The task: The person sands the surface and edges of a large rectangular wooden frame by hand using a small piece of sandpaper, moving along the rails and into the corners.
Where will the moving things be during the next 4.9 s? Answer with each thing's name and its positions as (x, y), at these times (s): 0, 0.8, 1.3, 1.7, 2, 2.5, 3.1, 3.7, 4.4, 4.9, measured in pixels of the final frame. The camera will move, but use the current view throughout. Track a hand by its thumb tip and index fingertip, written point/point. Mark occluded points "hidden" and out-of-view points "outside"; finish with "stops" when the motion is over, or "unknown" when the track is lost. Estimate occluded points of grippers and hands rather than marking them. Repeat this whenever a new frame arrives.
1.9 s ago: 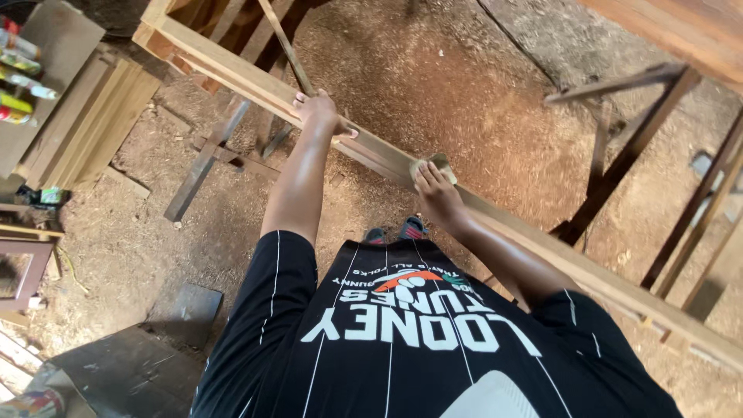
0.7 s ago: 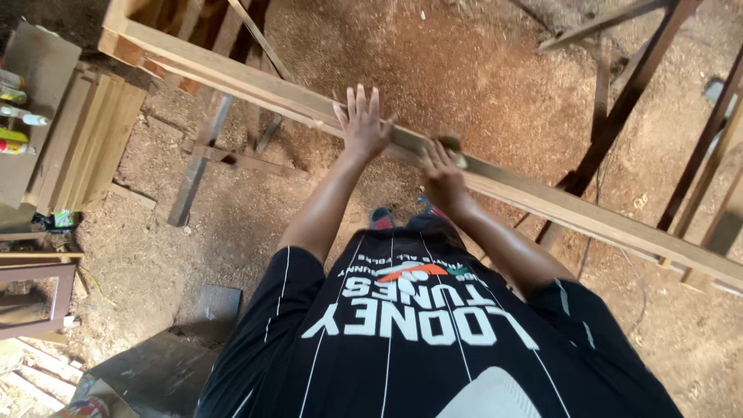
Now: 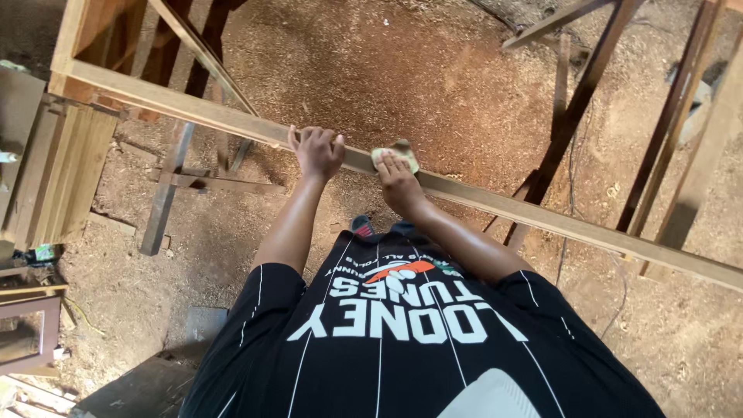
small piece of sandpaper: (395, 158) (455, 182) (459, 181) (468, 177) (499, 202) (515, 214) (543, 218) (561, 202) (573, 216) (585, 219)
left hand: (339, 137)/(333, 139) (334, 141)/(330, 143) (334, 139)/(332, 143) (332, 136)/(332, 142) (333, 136)/(334, 140) (425, 165)/(427, 157) (511, 202)/(497, 171) (506, 199)/(479, 189) stops
right hand: (390, 176)/(382, 158) (439, 197)/(436, 186) (439, 197)/(440, 184) (450, 179)/(451, 170) (482, 211)/(485, 195) (500, 219)/(497, 204) (526, 231)/(524, 220) (546, 213)/(538, 204) (555, 219)/(562, 207) (564, 223)/(571, 209)

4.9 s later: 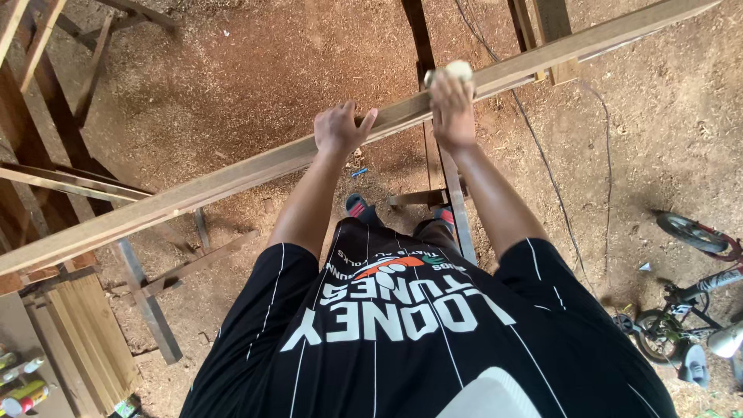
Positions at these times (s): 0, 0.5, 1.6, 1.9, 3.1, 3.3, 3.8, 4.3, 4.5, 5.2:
small piece of sandpaper: (450, 77) (457, 68) (480, 79) (520, 48) (552, 51) (571, 36) (537, 56) (554, 42) (538, 40) (585, 37)
left hand: (375, 112)/(351, 120) (376, 112)/(356, 111) (361, 99)/(345, 112) (359, 98)/(345, 102) (500, 120)/(478, 59) (494, 120)/(476, 60) (494, 120)/(483, 62) (498, 113)/(477, 60) (500, 115)/(480, 62) (501, 119)/(478, 64)
right hand: (435, 95)/(434, 77) (446, 84)/(439, 75) (472, 92)/(467, 74) (498, 60)/(495, 54) (553, 60)/(534, 43) (557, 54)/(543, 36) (535, 73)/(521, 68) (541, 62)/(531, 55) (528, 56)/(518, 54) (574, 54)/(557, 43)

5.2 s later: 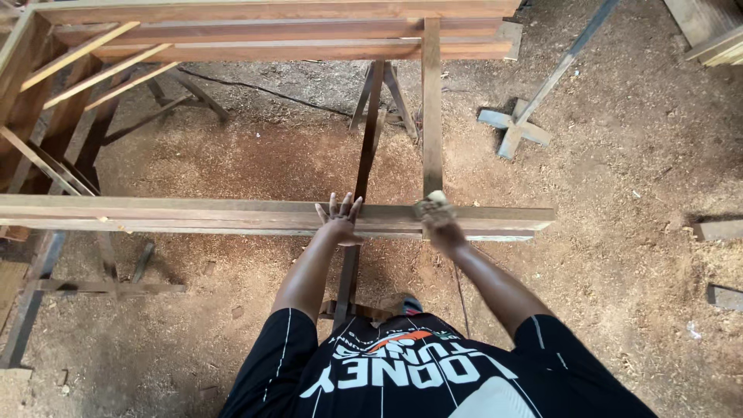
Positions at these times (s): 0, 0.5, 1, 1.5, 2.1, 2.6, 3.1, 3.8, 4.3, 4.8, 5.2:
small piece of sandpaper: (433, 207) (446, 202) (458, 208) (476, 206) (490, 206) (509, 209) (524, 205) (529, 201) (534, 209) (605, 214) (719, 303)
left hand: (366, 242)/(359, 197) (374, 236)/(360, 197) (398, 197)/(382, 183) (418, 188)/(414, 187) (425, 189)/(422, 195) (426, 190)/(423, 197) (427, 192)/(423, 199) (424, 190)/(422, 196) (426, 189)/(423, 196) (475, 196)/(472, 196) (507, 195)/(505, 192)
right hand: (423, 215)/(414, 203) (435, 213)/(427, 203) (450, 222)/(441, 213) (464, 225)/(456, 212) (483, 217)/(474, 211) (496, 220)/(488, 211) (517, 214)/(512, 210) (520, 210)/(514, 202) (538, 221)/(532, 211) (601, 209)/(592, 212) (707, 288)/(707, 298)

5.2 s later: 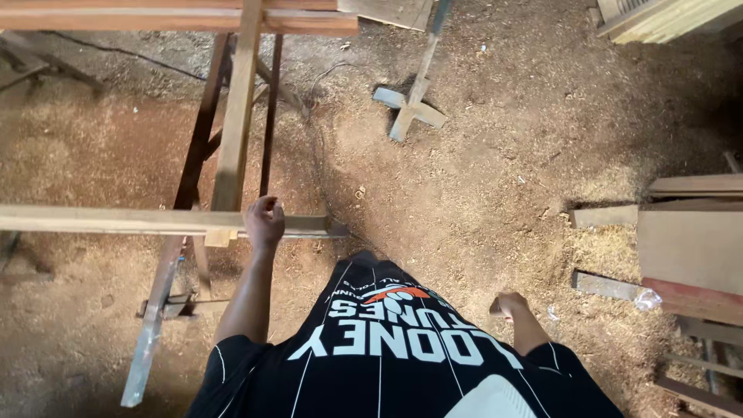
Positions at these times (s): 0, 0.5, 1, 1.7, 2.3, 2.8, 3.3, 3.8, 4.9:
small piece of sandpaper: (498, 307) (434, 199) (415, 117) outside outside outside outside outside outside
left hand: (276, 202)/(276, 199) (386, 177)/(383, 160) (403, 120)/(404, 115) (381, 0)/outside outside outside outside outside outside
right hand: (490, 292)/(493, 300) (436, 186)/(429, 194) (419, 98)/(410, 111) outside outside outside outside outside outside

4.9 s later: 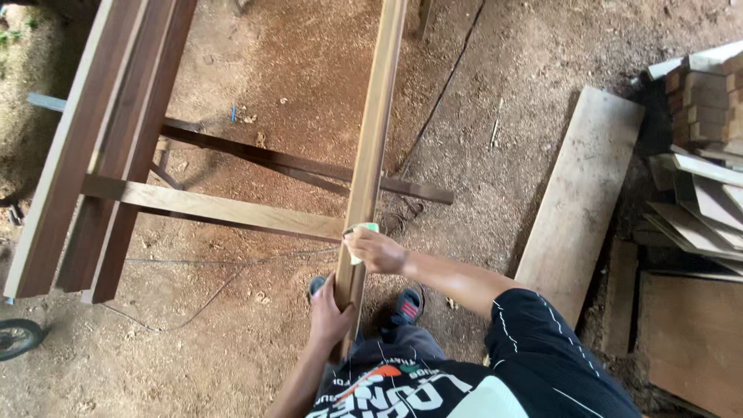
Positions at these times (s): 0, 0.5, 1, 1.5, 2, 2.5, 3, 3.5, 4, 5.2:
small piece of sandpaper: (361, 240) (359, 231) (363, 193) (368, 183) (361, 222) (337, 290) (346, 301) (331, 317) (326, 314) (350, 265)
left hand: (351, 308)/(328, 276) (353, 304)/(331, 272) (355, 307)/(333, 273) (323, 320)/(311, 318) (330, 318)/(315, 317) (332, 351)/(316, 350) (328, 358)/(324, 348) (325, 360)/(325, 347) (327, 358)/(325, 349) (325, 308)/(327, 312)
right hand: (360, 243)/(364, 255) (352, 227)/(353, 235) (353, 195)/(357, 204) (363, 204)/(358, 203) (356, 236)/(359, 238) (336, 304)/(332, 308) (346, 316)/(336, 320) (331, 328)/(332, 334) (336, 338)/(330, 330) (351, 268)/(348, 277)

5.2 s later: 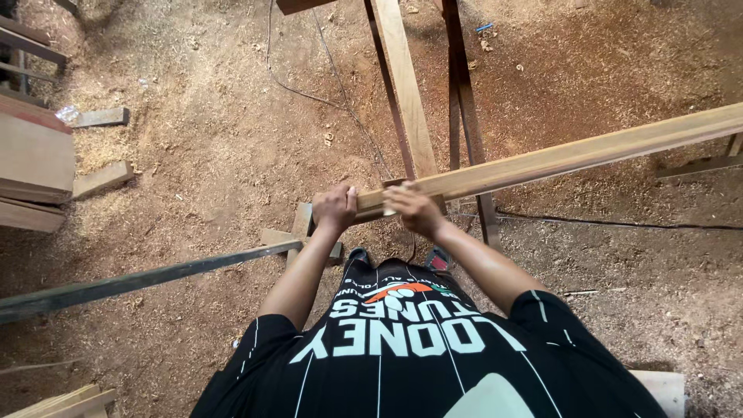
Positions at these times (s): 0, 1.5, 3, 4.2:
small piece of sandpaper: (397, 196) (470, 185) (491, 165) (568, 154)
left hand: (352, 191)/(348, 194) (350, 187)/(344, 191) (436, 183)/(427, 177) (437, 176)/(427, 178)
right hand: (394, 198)/(385, 199) (469, 189)/(455, 188) (492, 176)/(483, 170) (547, 157)/(540, 150)

